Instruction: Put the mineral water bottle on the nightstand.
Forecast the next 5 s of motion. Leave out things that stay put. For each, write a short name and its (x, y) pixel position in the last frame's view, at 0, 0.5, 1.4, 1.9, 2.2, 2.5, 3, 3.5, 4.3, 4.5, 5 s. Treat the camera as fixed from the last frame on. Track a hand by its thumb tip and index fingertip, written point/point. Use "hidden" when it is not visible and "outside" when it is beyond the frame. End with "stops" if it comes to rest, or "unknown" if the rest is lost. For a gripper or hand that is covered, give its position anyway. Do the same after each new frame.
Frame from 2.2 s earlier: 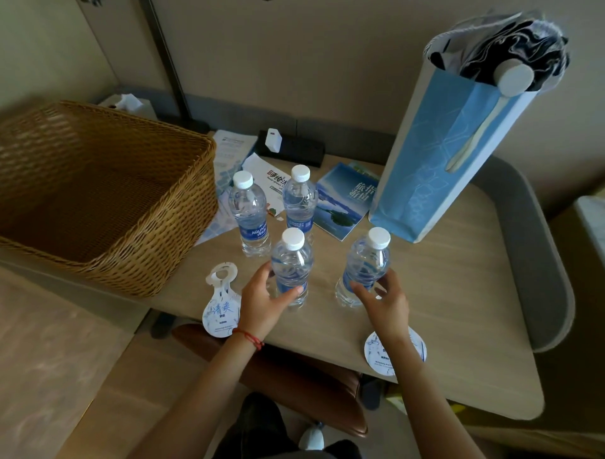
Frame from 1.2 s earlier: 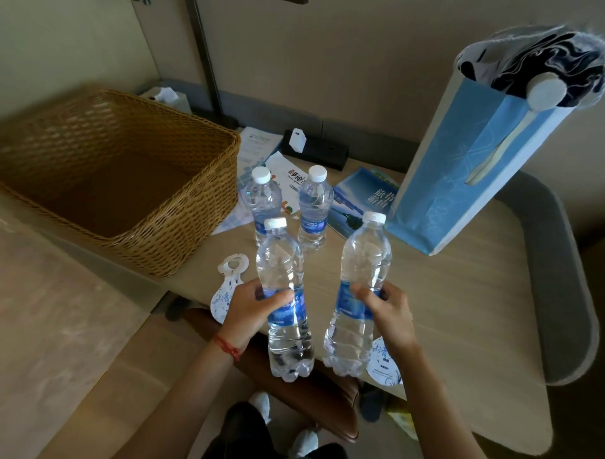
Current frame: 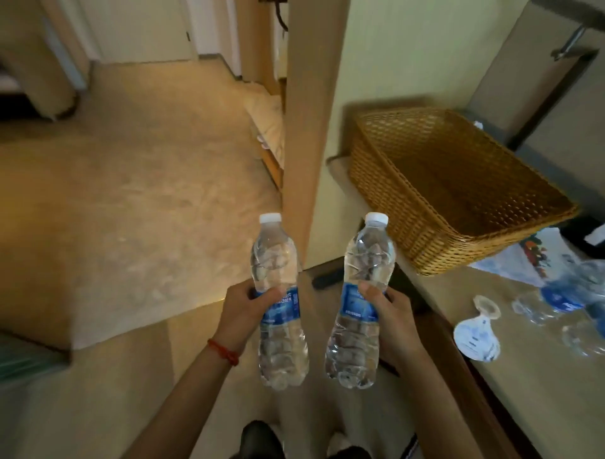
clear water bottle with blue label: (279, 303) (90, 371) outside hidden hidden hidden hidden hidden hidden hidden hidden
clear water bottle with blue label: (361, 302) (179, 295) outside hidden hidden hidden hidden hidden hidden hidden hidden
left hand: (281, 287)/(283, 286) (88, 349)/(88, 358) outside unknown
right hand: (353, 284)/(349, 286) (163, 287)/(172, 296) outside unknown

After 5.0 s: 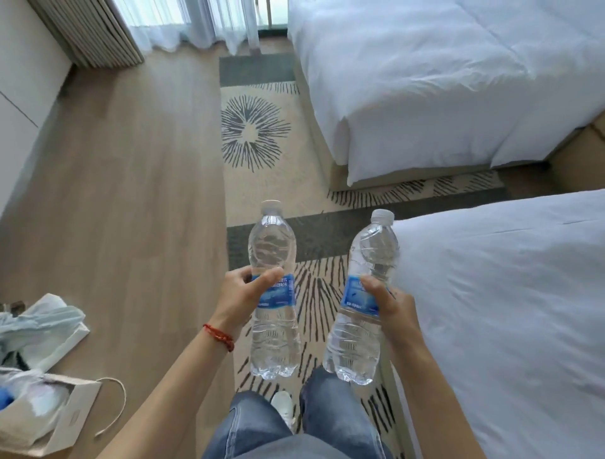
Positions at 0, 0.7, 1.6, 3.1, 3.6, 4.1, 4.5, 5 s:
clear water bottle with blue label: (274, 292) (319, 133) (407, 47) outside outside outside outside outside
clear water bottle with blue label: (364, 297) (380, 142) (443, 88) outside outside outside outside outside
left hand: (281, 271)/(280, 277) (326, 113)/(325, 119) (422, 25)/(414, 44) outside outside outside outside outside
right hand: (358, 280)/(352, 289) (379, 110)/(374, 121) (453, 51)/(447, 59) outside outside outside outside outside

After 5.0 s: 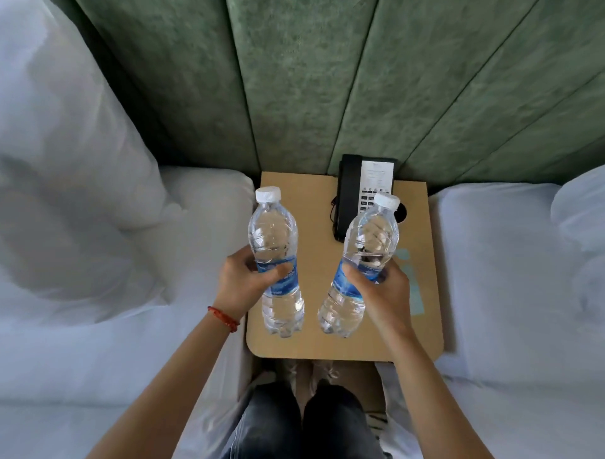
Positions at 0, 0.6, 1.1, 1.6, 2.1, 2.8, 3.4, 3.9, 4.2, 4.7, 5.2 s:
clear water bottle with blue label: (277, 268) (283, 240) (281, 247) (285, 263) (287, 259) (287, 259) (287, 259) (287, 259) hidden hidden hidden
clear water bottle with blue label: (359, 268) (348, 252) (348, 257) (343, 265) (338, 256) (338, 256) (338, 256) (338, 256) hidden hidden hidden
left hand: (290, 267)/(283, 254) (296, 252)/(284, 236) (294, 259)/(282, 241) (295, 281)/(283, 252) (294, 284)/(276, 259) (319, 367)/(295, 348) outside outside outside outside unknown
right hand: (342, 268)/(352, 259) (329, 257)/(346, 243) (328, 265)/(344, 250) (326, 278)/(343, 252) (334, 282)/(344, 262) (352, 332)/(349, 315) outside/(281, 458) outside outside outside unknown

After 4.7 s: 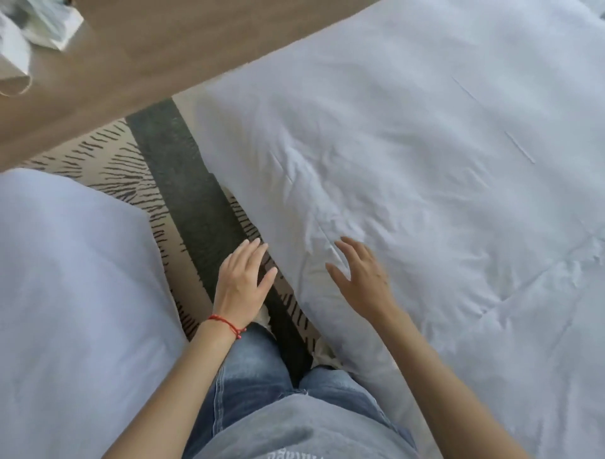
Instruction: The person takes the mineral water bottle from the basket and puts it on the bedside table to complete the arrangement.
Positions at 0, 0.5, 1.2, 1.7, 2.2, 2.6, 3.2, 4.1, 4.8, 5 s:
left hand: (272, 268)/(263, 247) (122, 183)/(118, 174) (23, 77)/(9, 72) outside outside outside outside outside outside outside
right hand: (328, 262)/(334, 239) (183, 172)/(193, 156) (68, 32)/(74, 25) outside outside outside outside outside outside outside

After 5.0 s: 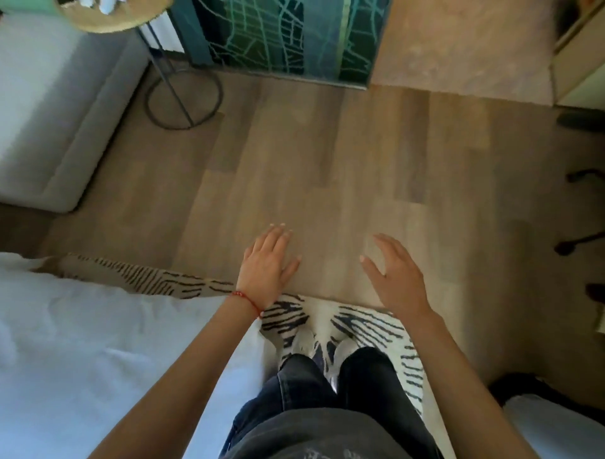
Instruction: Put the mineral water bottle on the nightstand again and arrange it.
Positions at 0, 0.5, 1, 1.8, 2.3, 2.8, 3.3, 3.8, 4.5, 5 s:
left hand: (296, 257)/(289, 231) (452, 175)/(448, 156) (572, 96)/(575, 82) outside outside outside outside outside outside outside
right hand: (363, 256)/(370, 234) (513, 194)/(521, 184) outside outside outside outside outside outside outside outside

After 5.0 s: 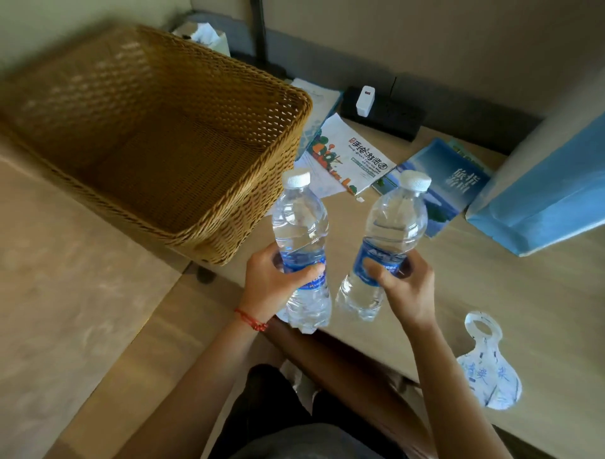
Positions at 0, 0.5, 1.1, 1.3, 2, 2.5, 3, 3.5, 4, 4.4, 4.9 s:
clear water bottle with dark blue label: (302, 256) (247, 403) outside outside hidden hidden hidden hidden hidden hidden hidden
clear water bottle with blue label: (386, 248) (332, 328) outside outside hidden hidden hidden hidden hidden hidden hidden
left hand: (324, 266)/(314, 248) (259, 398)/(252, 401) outside unknown
right hand: (366, 264)/(373, 247) (319, 353)/(328, 341) outside outside unknown

